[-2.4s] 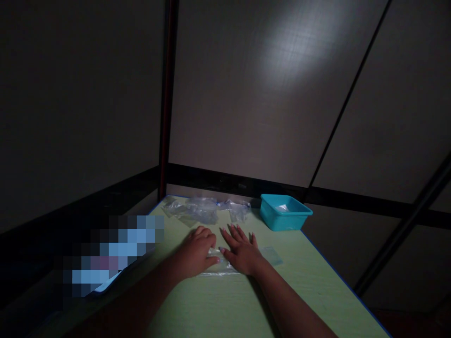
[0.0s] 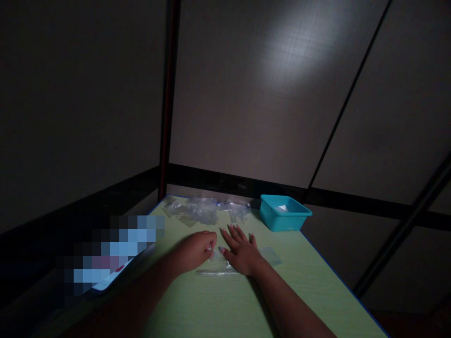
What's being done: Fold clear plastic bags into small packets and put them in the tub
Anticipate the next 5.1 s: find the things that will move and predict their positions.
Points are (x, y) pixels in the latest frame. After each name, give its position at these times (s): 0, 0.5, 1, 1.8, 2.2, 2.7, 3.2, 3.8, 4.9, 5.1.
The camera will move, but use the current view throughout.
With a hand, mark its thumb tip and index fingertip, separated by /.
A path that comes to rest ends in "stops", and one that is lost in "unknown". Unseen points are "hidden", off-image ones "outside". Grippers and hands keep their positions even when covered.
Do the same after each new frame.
left hand: (210, 251)/(212, 251) (209, 252)/(209, 249) (211, 251)/(214, 245) (211, 251)/(214, 249) (210, 251)/(212, 252) (208, 252)/(208, 250) (205, 250)/(209, 251) (202, 252)/(206, 254) (220, 242)/(222, 240) (223, 242)/(228, 235)

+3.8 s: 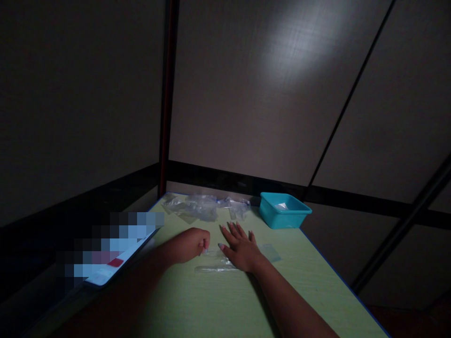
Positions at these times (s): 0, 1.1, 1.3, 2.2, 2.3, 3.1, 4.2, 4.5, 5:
left hand: (202, 249)/(206, 251) (220, 239)/(222, 237) (222, 239)/(228, 232) (223, 246)/(229, 233) (222, 248)/(229, 233) (223, 250)/(227, 228) (220, 254)/(220, 236) (220, 257)/(221, 237) (222, 267)/(223, 242)

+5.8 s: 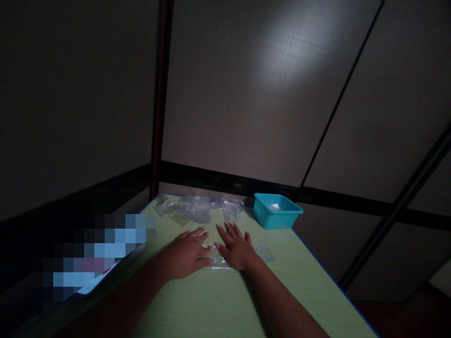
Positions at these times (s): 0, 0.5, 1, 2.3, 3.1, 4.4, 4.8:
left hand: (211, 262)/(215, 250) (204, 240)/(204, 241) (207, 246)/(206, 247) (211, 254)/(210, 248) (208, 252)/(210, 249) (204, 251)/(212, 242) (204, 251)/(212, 243)

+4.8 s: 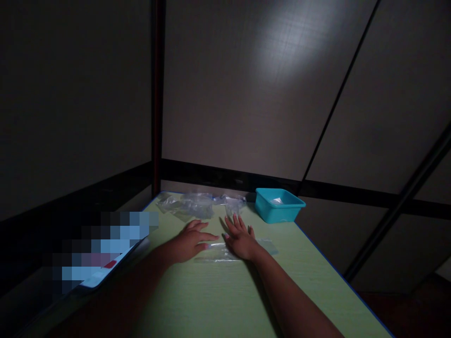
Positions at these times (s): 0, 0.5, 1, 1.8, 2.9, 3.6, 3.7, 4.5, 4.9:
left hand: (207, 245)/(215, 238) (206, 243)/(218, 243) (203, 243)/(219, 243) (209, 247)/(216, 242) (213, 250)/(214, 245) (212, 258)/(214, 245) (212, 258)/(214, 245) (210, 269)/(213, 245) (207, 265)/(211, 242)
right hand: (226, 236)/(227, 217) (241, 217)/(237, 210) (234, 225)/(237, 210) unknown

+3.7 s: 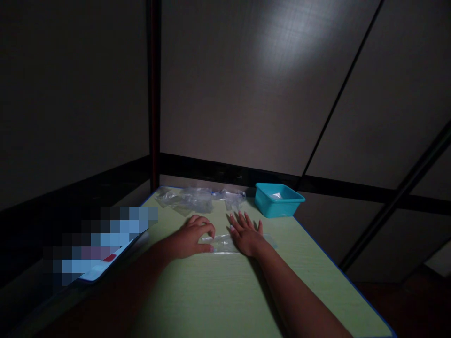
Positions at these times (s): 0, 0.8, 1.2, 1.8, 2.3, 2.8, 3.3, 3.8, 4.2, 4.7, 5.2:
clear plastic bag: (232, 244) (232, 245) (230, 244) (231, 239) (231, 239) (228, 239) (225, 237) (229, 238) stops
left hand: (212, 251)/(214, 239) (211, 262)/(213, 239) (207, 258)/(211, 236) (215, 243)/(218, 223) (214, 241)/(216, 220) (227, 271)/(236, 244) (227, 268)/(233, 250) (226, 265)/(235, 243) (228, 256)/(236, 236) (283, 248)/(270, 230) (273, 256)/(255, 239)
right hand: (232, 227)/(231, 214) (229, 229)/(232, 214) (235, 225)/(238, 210) (238, 224)/(240, 212) (238, 222)/(239, 208) (246, 214)/(246, 203) (231, 244)/(228, 225) (259, 255)/(257, 239) (262, 252)/(259, 233) (256, 257)/(252, 232) (258, 248)/(252, 230)

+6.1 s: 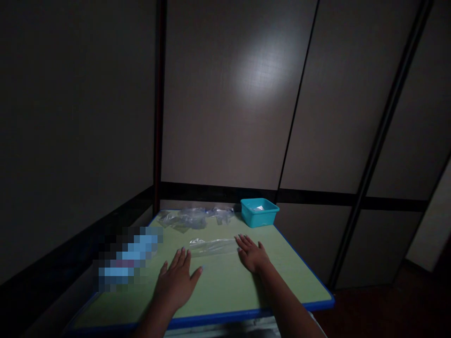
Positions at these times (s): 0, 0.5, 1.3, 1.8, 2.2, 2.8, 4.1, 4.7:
left hand: (200, 268)/(190, 253) (197, 265)/(189, 249) (195, 230)/(197, 230) (191, 225)/(198, 227) (192, 225)/(200, 229) (193, 226)/(201, 233) (199, 240)/(201, 234) (197, 247)/(197, 238)
right hand: (240, 249)/(237, 237) (243, 242)/(245, 229) (243, 242)/(245, 231) unknown

